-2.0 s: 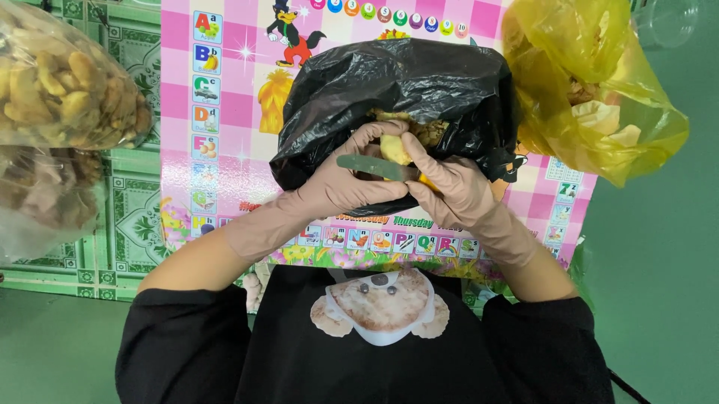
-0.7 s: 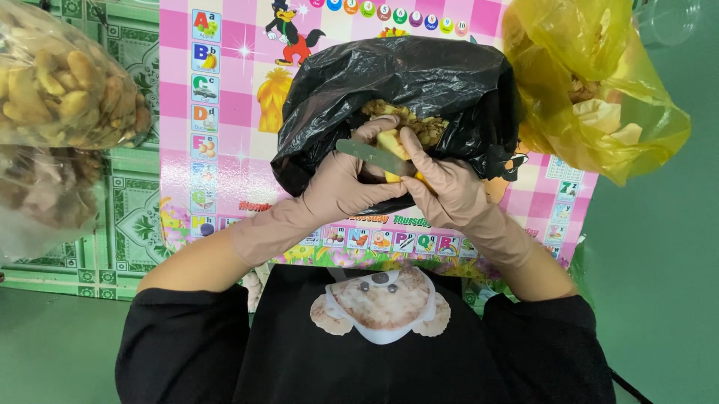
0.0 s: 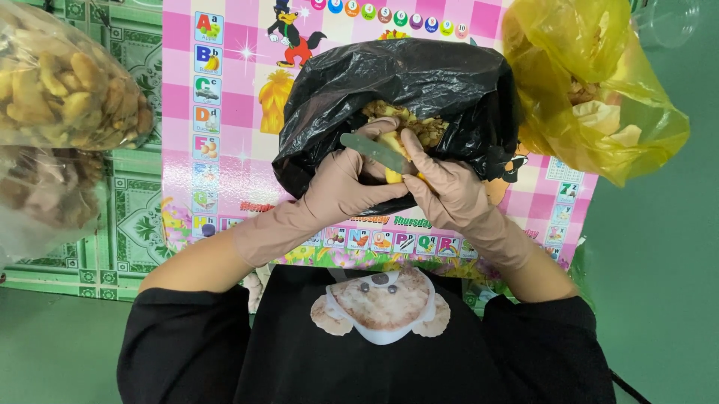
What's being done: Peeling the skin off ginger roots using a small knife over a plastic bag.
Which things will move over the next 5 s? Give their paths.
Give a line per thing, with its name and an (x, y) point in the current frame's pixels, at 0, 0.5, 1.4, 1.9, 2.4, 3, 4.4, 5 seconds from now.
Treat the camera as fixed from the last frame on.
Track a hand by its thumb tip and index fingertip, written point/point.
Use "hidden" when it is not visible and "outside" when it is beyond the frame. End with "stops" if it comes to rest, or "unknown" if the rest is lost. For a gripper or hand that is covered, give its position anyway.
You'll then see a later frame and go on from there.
small knife with yellow handle: (399, 164) (401, 165) (396, 160) (402, 154) (404, 155) (401, 158) (410, 143) (409, 145)
left hand: (404, 188)/(390, 128) (406, 188)/(392, 122) (408, 182)/(389, 147) (399, 184)/(384, 147) (395, 175)/(386, 126) (400, 181)/(392, 139) (383, 155)/(385, 131) (389, 154)/(388, 129)
right hand: (410, 178)/(405, 135) (408, 181)/(406, 135) (409, 173)/(404, 139) (409, 168)/(403, 134) (416, 174)/(415, 124) (411, 176)/(406, 132) (422, 136)/(409, 116) (410, 164)/(403, 126)

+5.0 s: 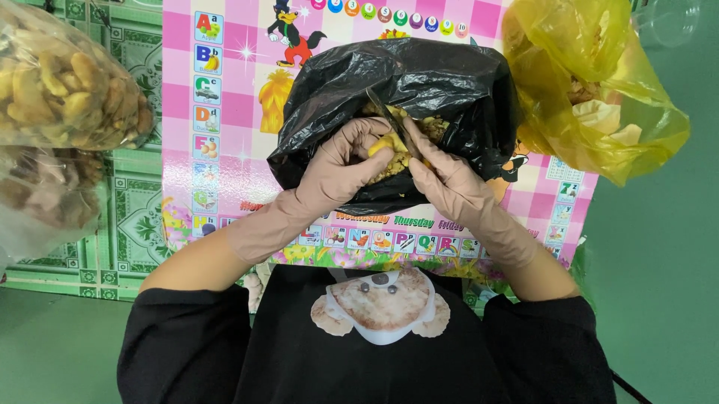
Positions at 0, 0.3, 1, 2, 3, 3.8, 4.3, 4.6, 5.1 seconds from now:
small knife with yellow handle: (409, 144) (408, 145) (409, 146) (409, 150) (403, 165) (405, 162) (407, 165) (401, 179) (399, 181)
left hand: (389, 153)/(388, 128) (390, 155)/(388, 131) (393, 170)/(386, 127) (382, 191)/(415, 150) (377, 188)/(381, 168) (386, 188)/(397, 137) (405, 191)/(397, 108) (407, 189)/(403, 113) (408, 183)/(401, 108)
right hand: (410, 163)/(402, 125) (407, 165)/(405, 126) (411, 167)/(407, 121) (415, 172)/(418, 118) (412, 188)/(407, 135) (408, 182)/(404, 128) (411, 184)/(408, 125) (403, 194)/(397, 128) (405, 194)/(405, 133)

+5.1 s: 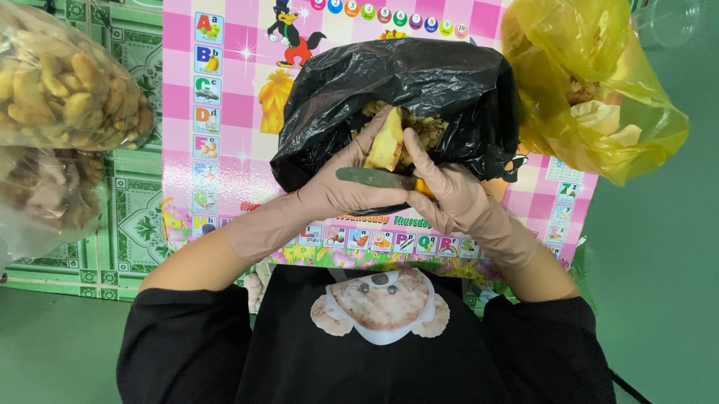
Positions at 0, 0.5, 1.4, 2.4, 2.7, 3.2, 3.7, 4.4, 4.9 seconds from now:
small knife with yellow handle: (399, 182) (398, 176) (394, 168) (397, 176) (401, 188) (400, 192) (395, 176) (389, 166) (386, 168)
left hand: (407, 184)/(401, 109) (402, 184)/(395, 113) (399, 181)/(391, 112) (390, 182)/(384, 115) (403, 199)/(393, 114) (394, 199)/(392, 112) (397, 181)/(390, 119) (406, 170)/(401, 114) (401, 179)/(392, 113)
right hand: (405, 194)/(405, 134) (415, 189)/(413, 139) (401, 180)/(391, 141) (405, 186)/(399, 141) (415, 201)/(409, 146) (413, 208)/(408, 160) (406, 190)/(405, 145) (412, 163)/(402, 143) (405, 175)/(400, 146)

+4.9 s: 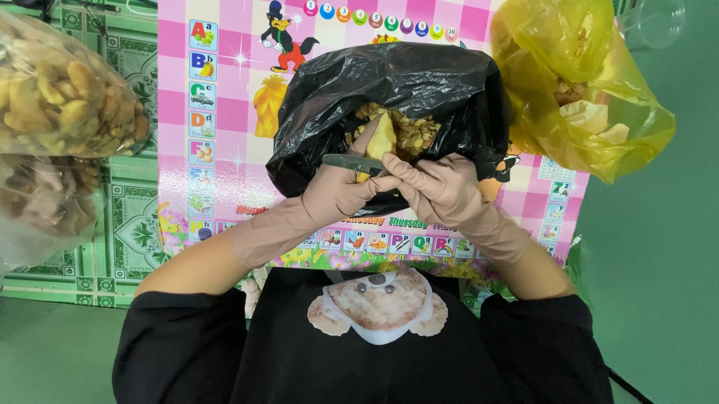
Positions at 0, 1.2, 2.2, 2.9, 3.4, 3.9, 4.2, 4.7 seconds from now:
small knife with yellow handle: (380, 168) (389, 170) (382, 161) (414, 147) (399, 177) (395, 182) (395, 183) (390, 175)
partly peeled ginger piece: (379, 141) (378, 142) (379, 143) (381, 140) (381, 154) stops
left hand: (394, 178)/(384, 114) (391, 170)/(399, 113) (384, 179)/(388, 132) (388, 166)/(389, 123) (394, 188)/(389, 157) (401, 200)/(390, 169) (396, 208)/(390, 172) (392, 189)/(389, 161)
right hand: (399, 175)/(393, 147) (395, 183)/(391, 130) (402, 182)/(394, 153) (420, 172)/(412, 126) (406, 191)/(400, 141) (405, 193)/(393, 146) (409, 197)/(395, 150) (399, 192)/(395, 137)

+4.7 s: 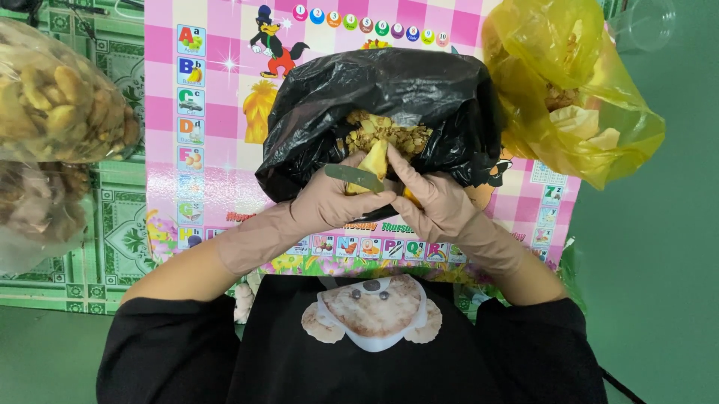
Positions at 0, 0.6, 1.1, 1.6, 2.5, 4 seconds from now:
small knife with yellow handle: (381, 184) (373, 172) (400, 144) (391, 150) (390, 173) (388, 186)
partly peeled ginger piece: (371, 166) (364, 157) (358, 154) (356, 154) (367, 177) (373, 170)
left hand: (382, 200)/(379, 171) (375, 193)/(381, 165) (376, 204)/(381, 153) (376, 191)/(373, 165) (371, 205)/(378, 191) (384, 194)/(395, 160)
right hand: (390, 201)/(385, 147) (393, 188)/(383, 155) (411, 168)/(406, 132) (401, 176)/(396, 137) (399, 190)/(394, 156) (393, 200)/(395, 145)

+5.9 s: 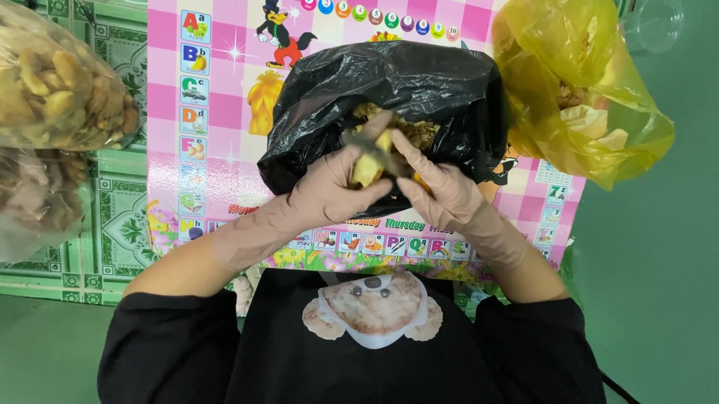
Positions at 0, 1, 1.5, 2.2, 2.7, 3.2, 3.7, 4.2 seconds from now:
small knife with yellow handle: (394, 165) (400, 157) (399, 156) (405, 151) (393, 184) (381, 180) (407, 144) (393, 135)
partly peeled ginger piece: (371, 163) (369, 167) (371, 165) (378, 175) (382, 170) (372, 184) (380, 167) (372, 155)
left hand: (385, 187)/(388, 133) (388, 181)/(387, 156) (393, 183)/(388, 154) (396, 189)/(392, 166) (383, 199)/(395, 143) (381, 184)/(390, 178) (392, 180)/(390, 170) (382, 188)/(378, 115)
right hand: (406, 179)/(399, 137) (405, 175)/(401, 134) (404, 172)/(397, 129) (411, 178)/(399, 136) (402, 194)/(405, 140) (392, 198)/(380, 163) (418, 170)/(409, 142) (410, 163)/(402, 132)

